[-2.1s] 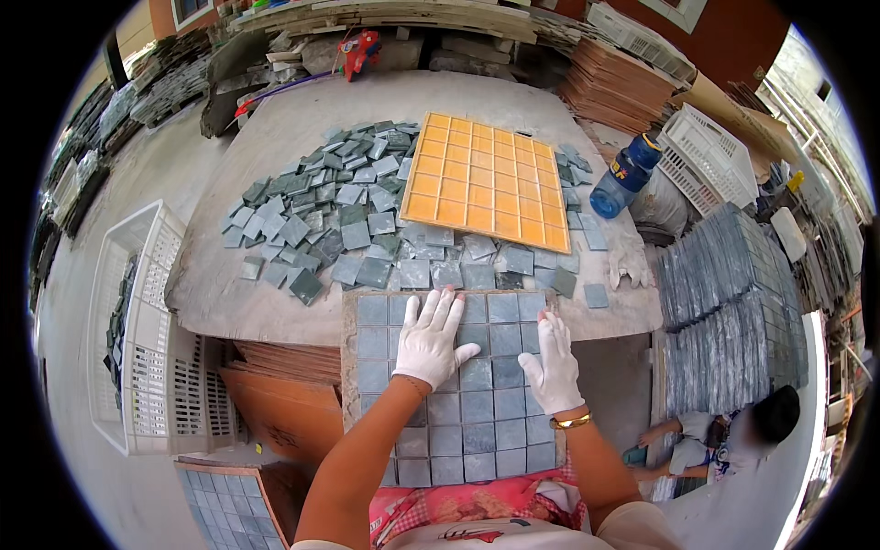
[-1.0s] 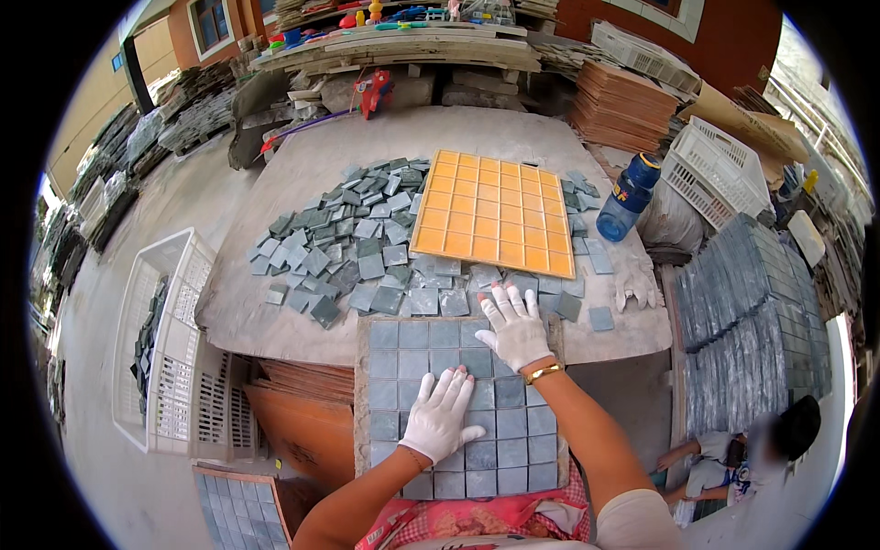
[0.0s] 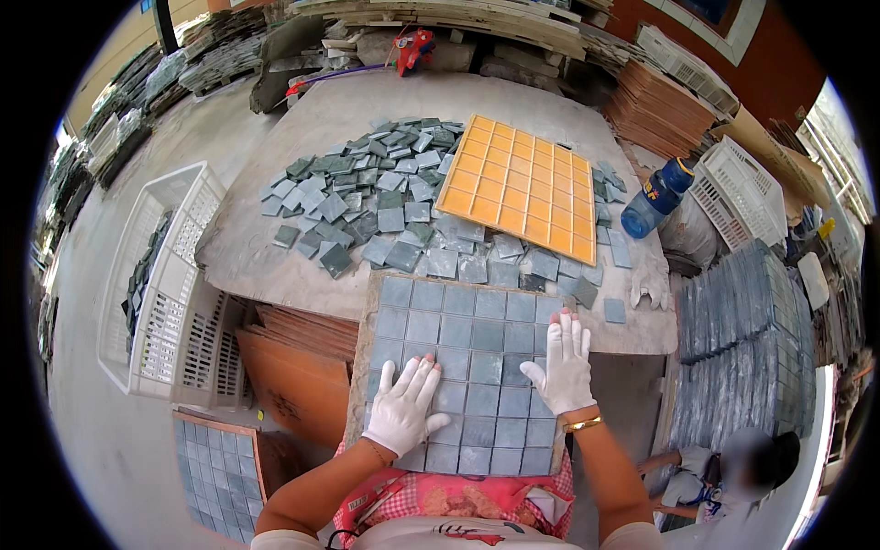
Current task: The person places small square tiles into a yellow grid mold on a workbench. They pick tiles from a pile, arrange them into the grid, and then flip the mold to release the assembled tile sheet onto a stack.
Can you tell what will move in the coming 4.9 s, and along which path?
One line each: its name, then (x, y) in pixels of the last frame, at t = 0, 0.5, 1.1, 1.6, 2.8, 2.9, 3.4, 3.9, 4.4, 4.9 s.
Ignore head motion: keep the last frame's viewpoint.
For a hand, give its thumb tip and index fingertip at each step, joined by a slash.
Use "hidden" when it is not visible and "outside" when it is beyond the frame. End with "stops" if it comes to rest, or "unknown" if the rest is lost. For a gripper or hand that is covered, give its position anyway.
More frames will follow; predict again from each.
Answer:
dark mottled square tile: hidden hidden hidden (419, 389) (419, 388) (423, 387) (440, 377) (418, 390) stops
left hand: (446, 419)/(435, 367) (435, 409)/(423, 362) (376, 409)/(343, 373) (401, 418)/(353, 373) (380, 412)/(366, 381) (382, 414)/(368, 383) (390, 414)/(375, 382) (388, 414)/(373, 383) (419, 435)/(416, 401) (409, 445)/(400, 405)
right hand: (519, 365)/(553, 318) (469, 392)/(492, 343) (391, 371)/(390, 333) (491, 407)/(499, 374) (432, 399)/(434, 374) (431, 397)/(435, 370) (458, 383)/(457, 357) (437, 406)/(433, 381) (464, 375)/(466, 353) (481, 452)/(481, 437)

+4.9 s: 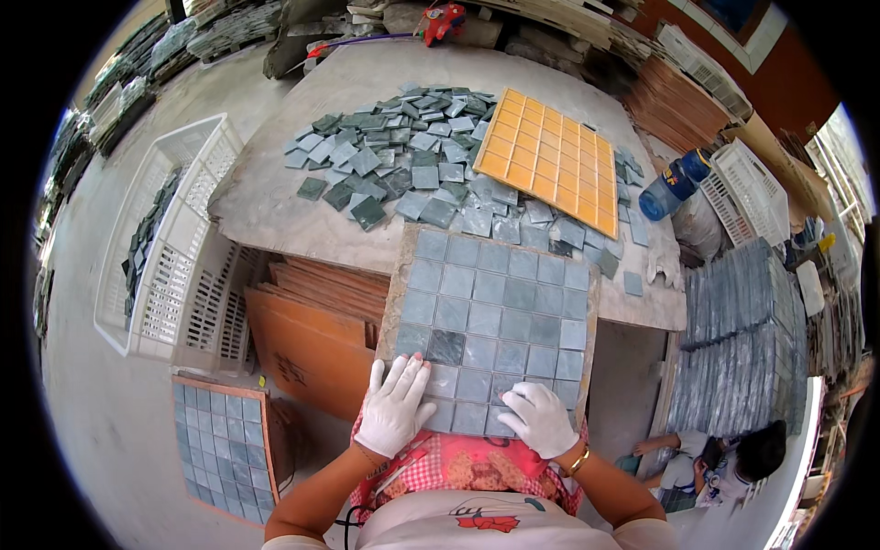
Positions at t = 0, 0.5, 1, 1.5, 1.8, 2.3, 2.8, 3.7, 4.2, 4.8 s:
left hand: (431, 408)/(425, 366) (451, 429)/(456, 388) (486, 430)/(503, 394) (478, 433)/(490, 394) (457, 439)/(476, 407) (464, 437)/(477, 402) (445, 436)/(458, 401) (429, 427)/(446, 400) (416, 426)/(433, 399) (410, 432)/(421, 402)
right hand: (504, 415)/(506, 399) (521, 385)/(528, 371) (504, 419)/(511, 411) (536, 357)/(543, 353) (531, 370)/(571, 333) (541, 335)/(562, 304) (561, 332)/(575, 303) (485, 387)/(500, 344) (470, 410)/(478, 366) (497, 385)/(514, 348)

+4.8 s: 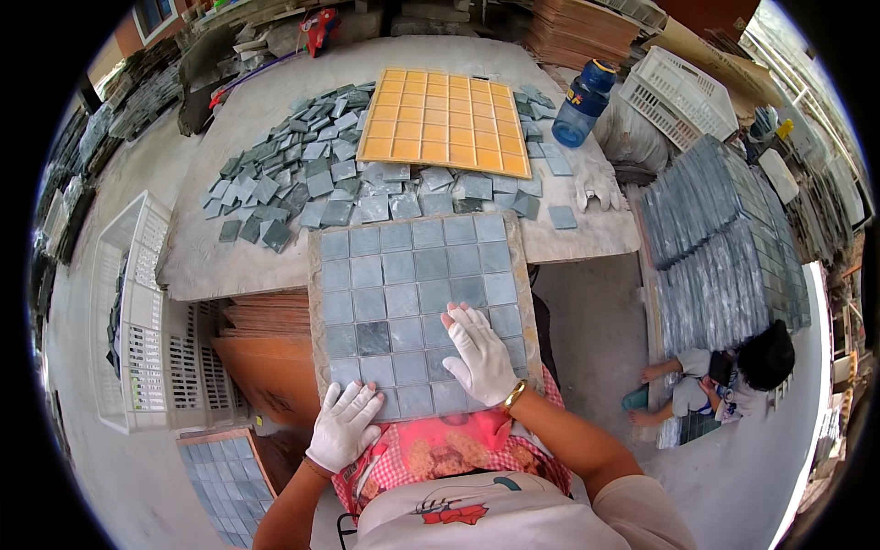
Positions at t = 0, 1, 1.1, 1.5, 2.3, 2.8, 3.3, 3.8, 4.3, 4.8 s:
dark mottled square tile: (373, 338) (381, 341) (378, 342) (345, 375) (412, 339) (413, 351) (404, 363) (357, 367) (303, 374) (300, 376)
grey-green square tile: (527, 206) (527, 206) (528, 205) (542, 212) (422, 336) (423, 351) (421, 357) (410, 355) (387, 336) (384, 342)
left hand: (377, 429)/(378, 398) (387, 357)/(380, 324) (384, 364)/(379, 336) (357, 385)/(358, 372) (413, 354)/(408, 330) (411, 366)/(409, 343) (402, 373)/(399, 351) (362, 375)/(351, 357) (307, 381)/(301, 369) (301, 384)/(297, 373)
right hand: (442, 363)/(445, 321) (535, 217)/(532, 210) (532, 211)/(535, 197) (541, 224)/(550, 203) (444, 338)/(441, 324) (436, 360)/(431, 344) (425, 362)/(414, 344) (423, 354)/(416, 339) (408, 342)/(403, 330) (394, 358)/(391, 343)

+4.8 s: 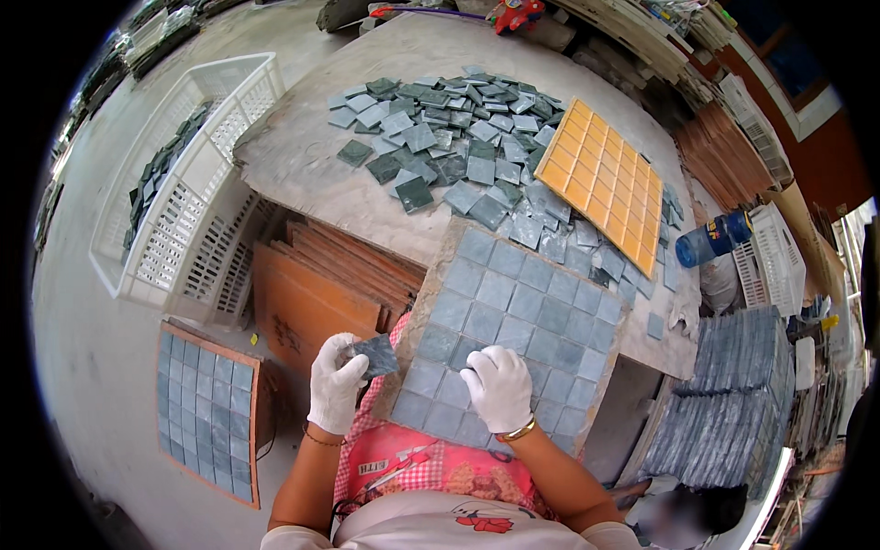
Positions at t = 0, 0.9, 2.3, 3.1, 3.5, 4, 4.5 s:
board with grey tile sheet: (509, 345) (509, 345) (510, 351) (511, 348) (493, 366) (248, 402) (197, 414)
grey-green square tile: (465, 356) (465, 355) (465, 355) (465, 355) (465, 355) (242, 445) (173, 448)
left hand: (361, 359)/(359, 343) (151, 197)/(158, 191) (595, 359)/(606, 316) (403, 325)/(412, 332) (403, 354)/(425, 355) (227, 482)/(236, 460) (191, 494)/(192, 470)
right hand: (465, 375)/(473, 362) (563, 380)/(568, 369) (579, 423)/(583, 411) (584, 412)/(575, 418) (615, 403)/(603, 406) (398, 336)/(386, 332) (422, 345)/(407, 350)

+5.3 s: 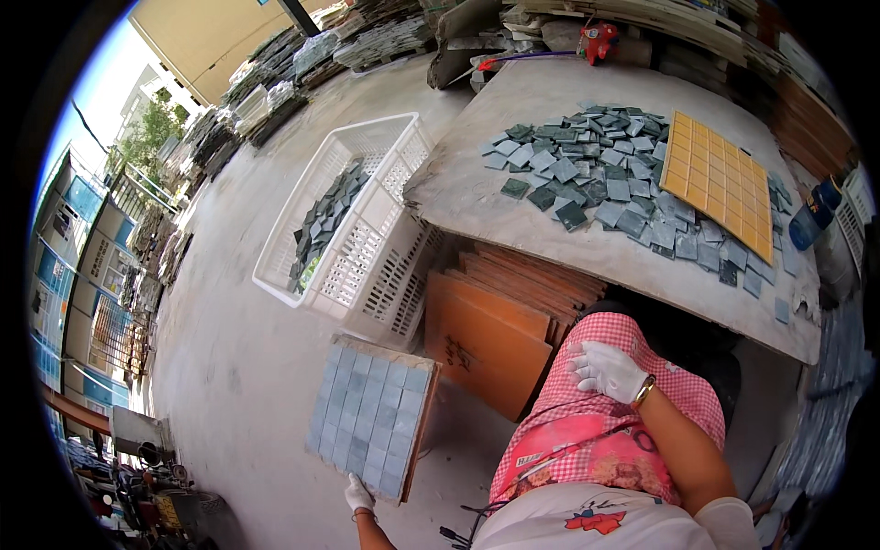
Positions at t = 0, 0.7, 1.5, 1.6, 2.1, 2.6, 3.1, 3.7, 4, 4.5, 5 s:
board with grey tile sheet: (370, 415) (369, 409) (367, 407) (372, 407) (373, 415) (370, 406) (390, 377) stops
yellow grid mold: (719, 180) (719, 180) (719, 180) (719, 180) (719, 180) (719, 187) (722, 210) (663, 370) (662, 345) (657, 351) (657, 351)
left hand: (348, 469)/(365, 487) (437, 382)/(423, 347) (434, 389)/(408, 356) (433, 401)/(397, 372) (428, 419)/(389, 397) (425, 413)/(393, 391) (572, 302)/(584, 293) (583, 384)/(585, 370) (582, 353)/(565, 344) (549, 161)/(524, 146) (613, 143)/(605, 138)
right hand: (586, 352)/(573, 351) (584, 358)/(570, 355) (588, 359)/(570, 365) (589, 357)/(572, 366) (684, 284)/(663, 279) (748, 230)/(729, 231) (743, 284)/(738, 277) (707, 471)/(700, 456) (698, 452)/(695, 443) (719, 197)/(733, 180) (679, 166)/(681, 152)

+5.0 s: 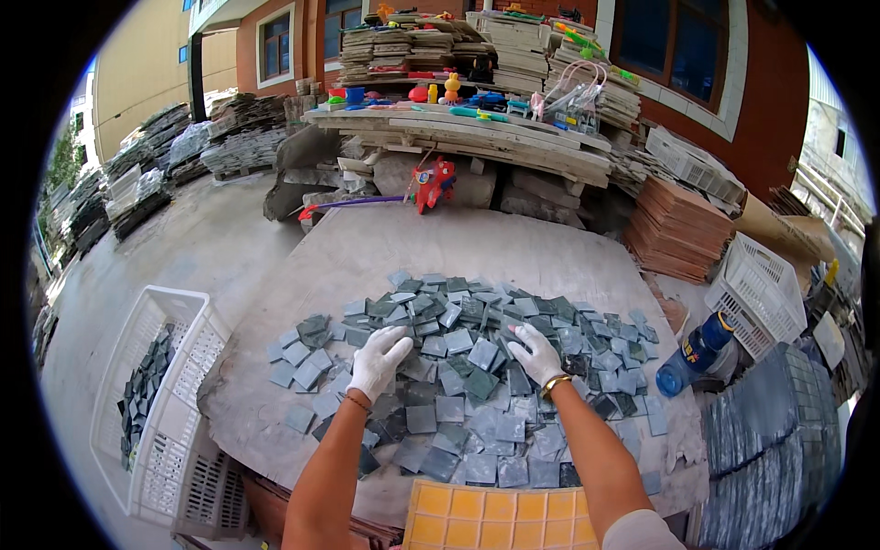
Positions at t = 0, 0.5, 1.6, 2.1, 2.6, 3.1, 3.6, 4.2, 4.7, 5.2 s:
handful of grey-green tiles: (458, 368) (458, 375) (497, 465) (512, 534) (519, 517) (496, 517) (499, 531) stops
left hand: (414, 350)/(409, 336) (427, 360)/(414, 336) (469, 435)/(480, 429) (498, 535)/(491, 507) (513, 494)/(502, 480) outside/(498, 533) outside outside outside outside
right hand: (504, 350)/(509, 329) (487, 341)/(499, 322) (488, 443)/(485, 420) (515, 538)/(520, 496) (531, 477)/(527, 465) outside/(505, 544) outside outside outside outside

